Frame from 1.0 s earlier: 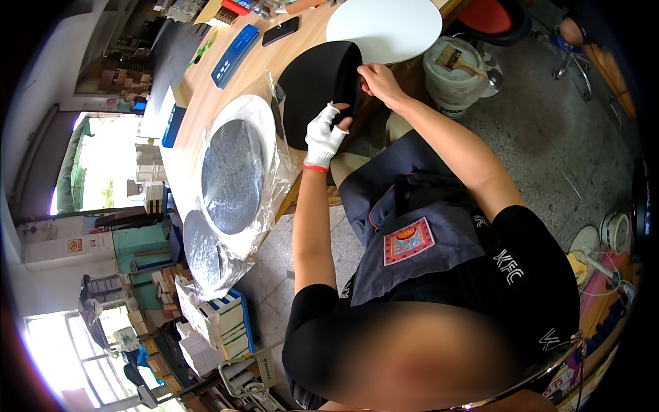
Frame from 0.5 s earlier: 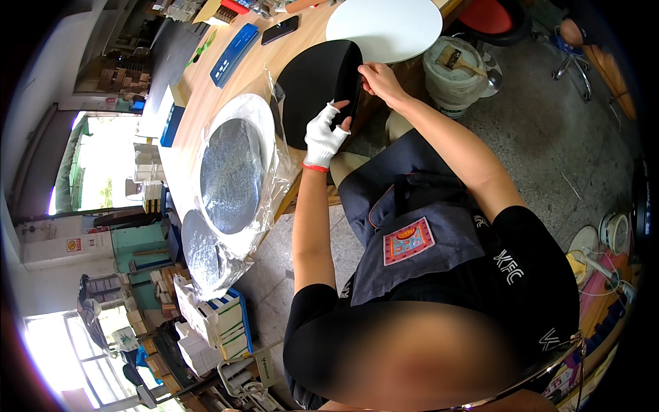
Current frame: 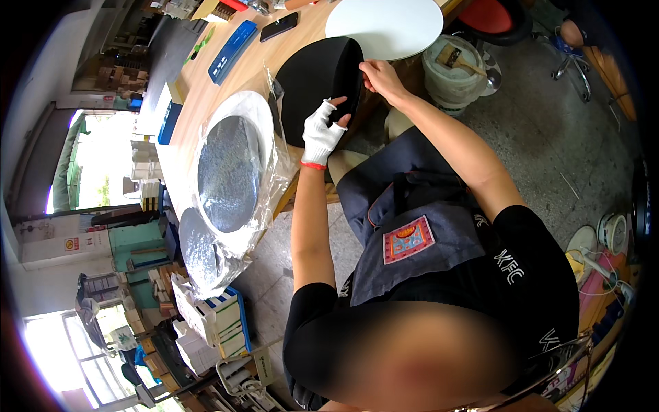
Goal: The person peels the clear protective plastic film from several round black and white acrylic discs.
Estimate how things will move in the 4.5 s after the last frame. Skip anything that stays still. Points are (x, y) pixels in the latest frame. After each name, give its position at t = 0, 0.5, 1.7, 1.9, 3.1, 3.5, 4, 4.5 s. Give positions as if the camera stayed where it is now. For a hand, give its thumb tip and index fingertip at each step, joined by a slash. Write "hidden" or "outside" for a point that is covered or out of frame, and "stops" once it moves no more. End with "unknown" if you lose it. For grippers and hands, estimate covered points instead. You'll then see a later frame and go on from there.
matte black round disc: (319, 87) (318, 89) (312, 108) (341, 114) (356, 131) (300, 117) (262, 156) (246, 184)
clear plastic sleeve with black disc: (228, 173) (228, 173) (228, 173) (228, 173) (225, 179) (224, 183) (225, 199) (232, 200)
left hand: (348, 116)/(342, 99) (338, 117)/(338, 90) (280, 187)/(273, 172) (265, 195)/(255, 179) (252, 205)/(248, 206) (260, 212)/(254, 211) (270, 224)/(266, 221) (277, 224)/(271, 220)
right hand: (358, 63)/(362, 77) (357, 82)/(357, 80) (342, 8)/(328, 11) (357, 19)/(343, 23) (369, 36)/(356, 40) (342, 57)/(339, 49) (281, 135)/(282, 132) (270, 186)/(280, 189)

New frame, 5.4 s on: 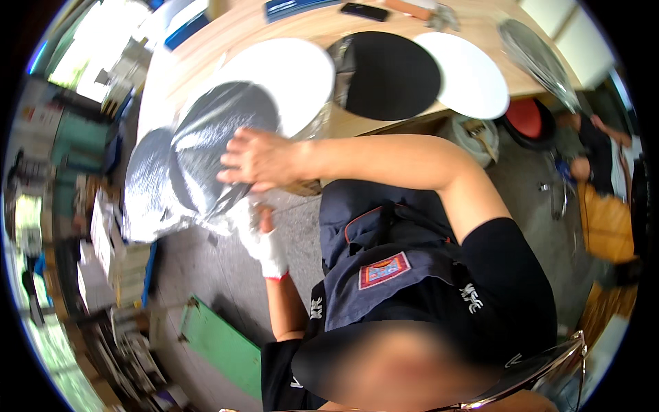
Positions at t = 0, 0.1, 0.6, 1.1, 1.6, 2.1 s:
matte black round disc: (224, 142) (224, 124) (186, 71) (247, 106) stops
clear plastic sleeve with black disc: (219, 149) (223, 130) (191, 68) (253, 103) (248, 108) (249, 114)
white round disc: (465, 74) (465, 74) (465, 74) (465, 74) (518, 64) (416, 207)
left hand: (263, 208)/(259, 200) (232, 205)/(223, 185) (264, 45)/(275, 43) (289, 175)/(277, 113) (240, 177)/(241, 173) (243, 153)/(236, 152)
right hand: (249, 181)/(230, 171) (229, 171)/(229, 162) (262, 56)/(256, 67) (505, 104)/(501, 111) (549, 93)/(549, 88) (491, 148)/(470, 140)

